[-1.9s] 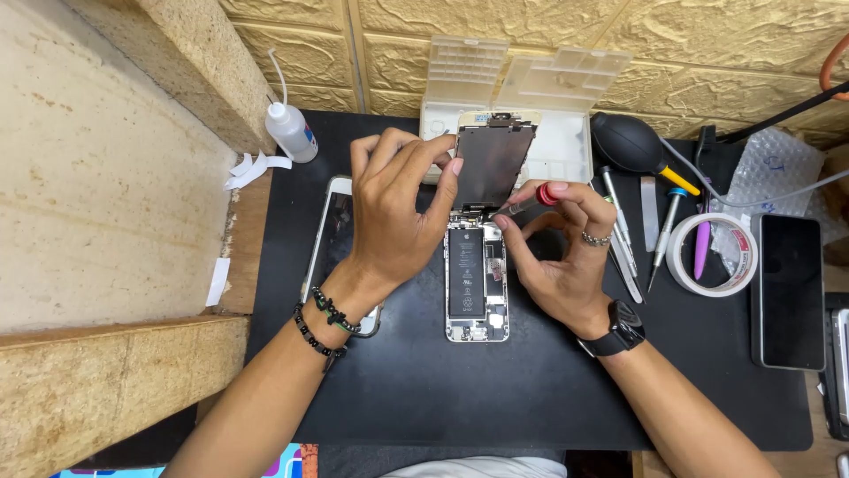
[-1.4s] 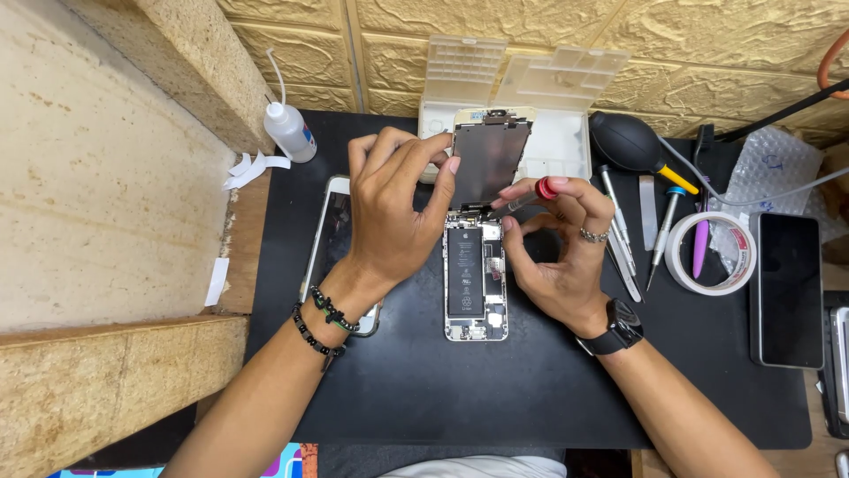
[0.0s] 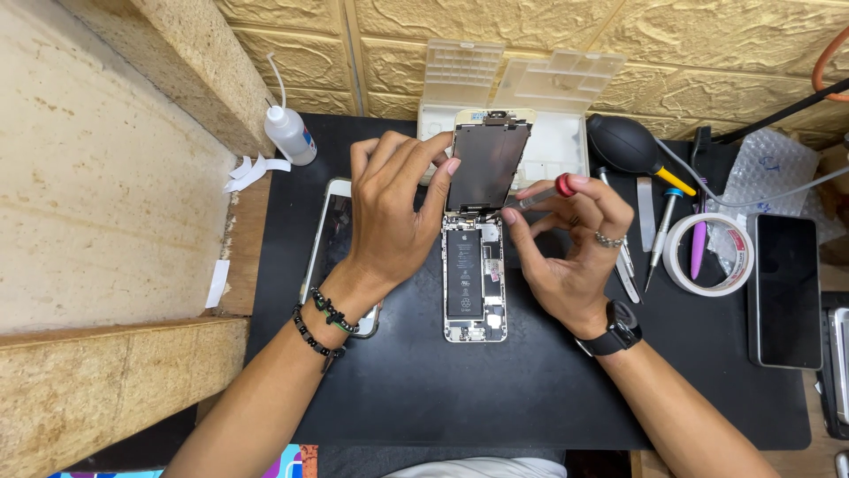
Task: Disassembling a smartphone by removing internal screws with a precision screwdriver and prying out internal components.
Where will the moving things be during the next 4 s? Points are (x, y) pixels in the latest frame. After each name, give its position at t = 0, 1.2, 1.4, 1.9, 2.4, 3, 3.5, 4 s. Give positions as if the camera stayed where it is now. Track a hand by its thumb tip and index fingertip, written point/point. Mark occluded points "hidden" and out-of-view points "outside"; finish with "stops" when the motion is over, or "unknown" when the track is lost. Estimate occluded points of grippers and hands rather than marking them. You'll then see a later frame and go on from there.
precision screwdriver with red cap: (536, 199) (576, 195) (590, 187) (601, 184) (604, 184) (530, 230) (522, 231) (520, 226)
right hand: (509, 211)/(572, 179) (556, 198)/(546, 197) (569, 194)/(556, 195) (579, 189)/(567, 189) (583, 184)/(574, 188) (502, 248)/(501, 221) (496, 245)/(493, 220) (496, 242)/(495, 218)

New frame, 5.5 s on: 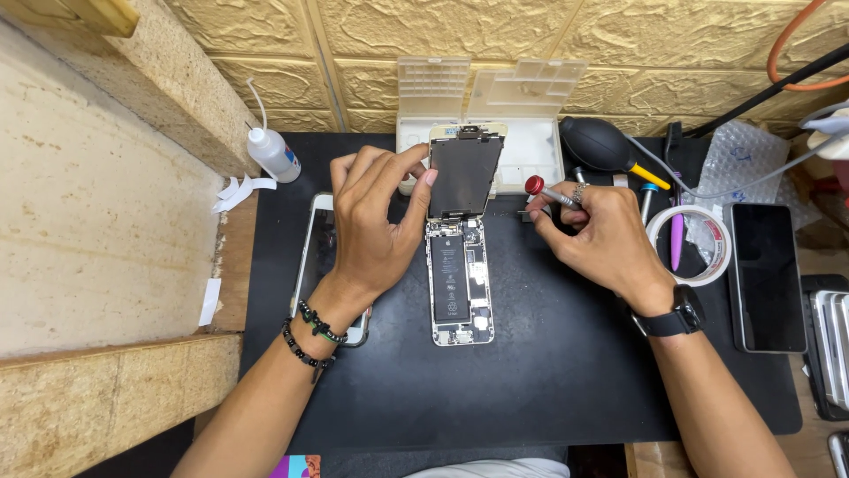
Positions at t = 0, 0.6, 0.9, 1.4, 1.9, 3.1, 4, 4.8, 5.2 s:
precision screwdriver with red cap: (565, 200) (561, 203) (527, 234) (501, 241) (486, 263) (488, 255) (497, 255) (488, 253) (491, 262)
right hand: (538, 217)/(537, 215) (535, 211)/(533, 202) (502, 242)/(494, 227) (490, 243)/(487, 234) (487, 253)/(484, 244) (489, 246)/(485, 240) (490, 242)/(481, 243) (485, 243)/(477, 238) (480, 248)/(480, 244)

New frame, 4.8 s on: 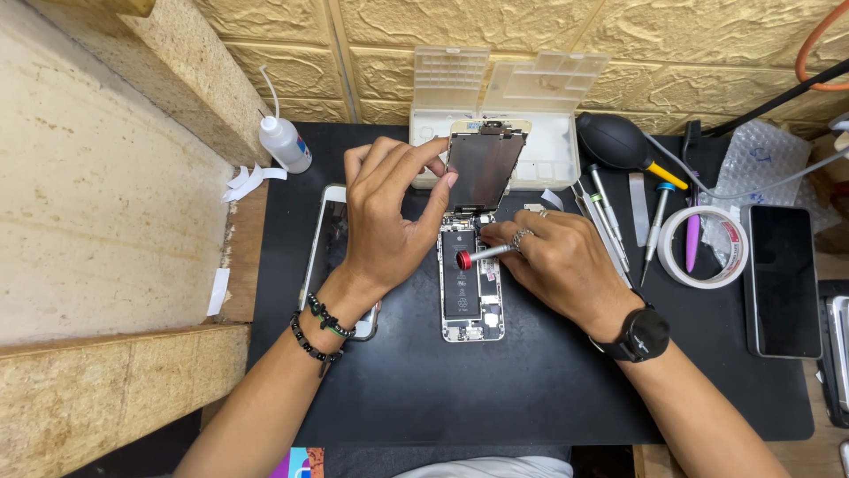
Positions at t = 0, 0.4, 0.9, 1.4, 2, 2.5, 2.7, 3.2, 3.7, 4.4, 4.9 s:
precision screwdriver with red cap: (499, 251) (502, 260) (514, 252) (512, 241) (507, 255) (558, 210) (574, 223) (571, 256) hidden hidden hidden
right hand: (496, 240)/(489, 235) (491, 245)/(492, 241) (505, 238)/(491, 237) (489, 234)/(487, 229) (492, 237)/(490, 235) (553, 229)/(546, 208) (580, 228)/(573, 218) (570, 255)/(571, 240) (499, 231)/(504, 235) (496, 224)/(498, 226) (496, 238)/(503, 239)

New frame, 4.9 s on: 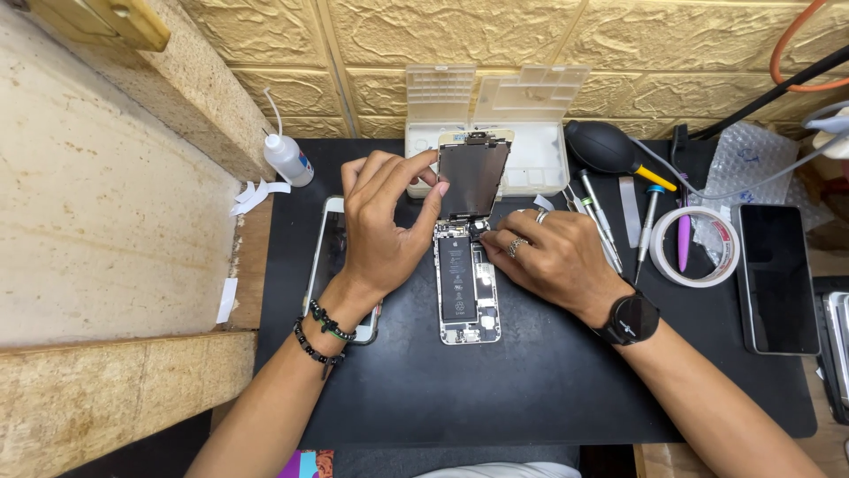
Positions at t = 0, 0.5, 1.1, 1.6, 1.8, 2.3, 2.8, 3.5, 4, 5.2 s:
precision screwdriver with red cap: hidden hidden hidden (547, 274) (572, 259) (566, 247) (566, 247) hidden hidden hidden
right hand: (490, 239)/(497, 240) (490, 231)/(495, 233) (491, 226)/(494, 226) (535, 270)/(534, 265) (562, 248)/(586, 281) (552, 234)/(581, 270) (546, 238)/(569, 241) (490, 230)/(498, 229) (490, 231)/(496, 220) (486, 241)/(497, 250)

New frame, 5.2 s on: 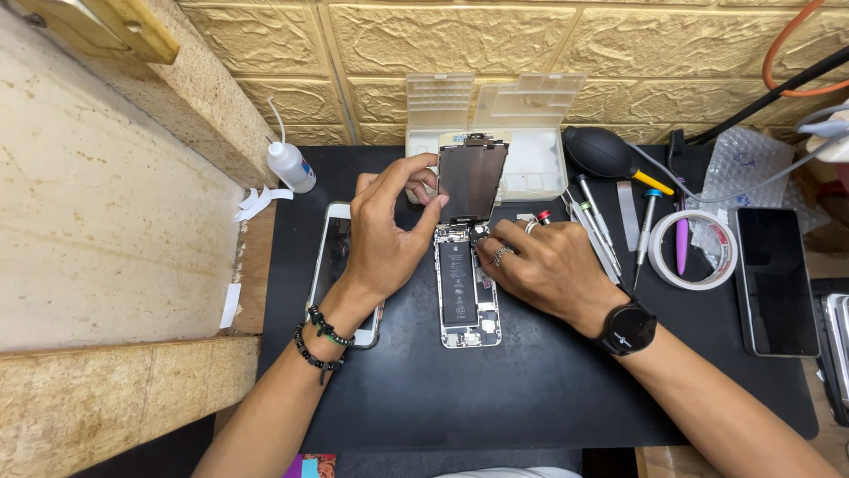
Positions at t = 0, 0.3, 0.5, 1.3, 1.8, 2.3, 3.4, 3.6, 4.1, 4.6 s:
right hand: (486, 246)/(497, 255) (482, 243)/(496, 251) (484, 244)/(495, 254) (490, 238)/(498, 244) (485, 243)/(497, 253) (484, 246)/(498, 256) (494, 236)/(500, 234) (490, 235)/(495, 232) (489, 236)/(496, 232) (486, 232)/(495, 242)

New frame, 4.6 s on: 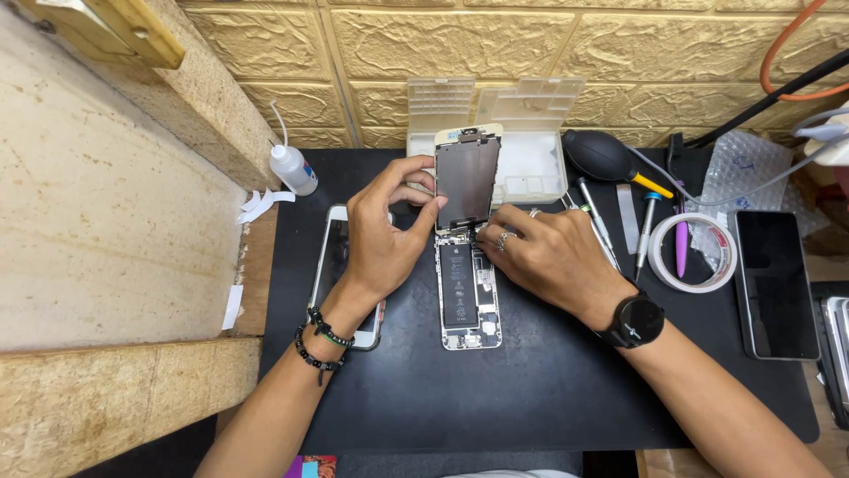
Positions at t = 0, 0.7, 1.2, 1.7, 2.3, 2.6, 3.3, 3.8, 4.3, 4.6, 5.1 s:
phone screen assembly with metal backing: (467, 179) (467, 179) (425, 163) (357, 273) (350, 293) stops
left hand: (438, 198)/(434, 159) (438, 199)/(434, 162) (394, 173)/(394, 133) (325, 273)/(331, 235) (327, 293)/(319, 265) (336, 295)/(323, 262) (493, 250)/(497, 238) (490, 252)/(500, 233) (490, 259)/(504, 235) stops
right hand: (487, 234)/(496, 244) (490, 233)/(496, 239) (534, 216)/(538, 203) (550, 221)/(559, 213) (653, 153)/(671, 144) (598, 220)/(609, 208) (548, 233)/(554, 232) (548, 230)/(552, 229) (542, 226)/(550, 230) (540, 226)/(541, 220) (536, 228)/(537, 224)

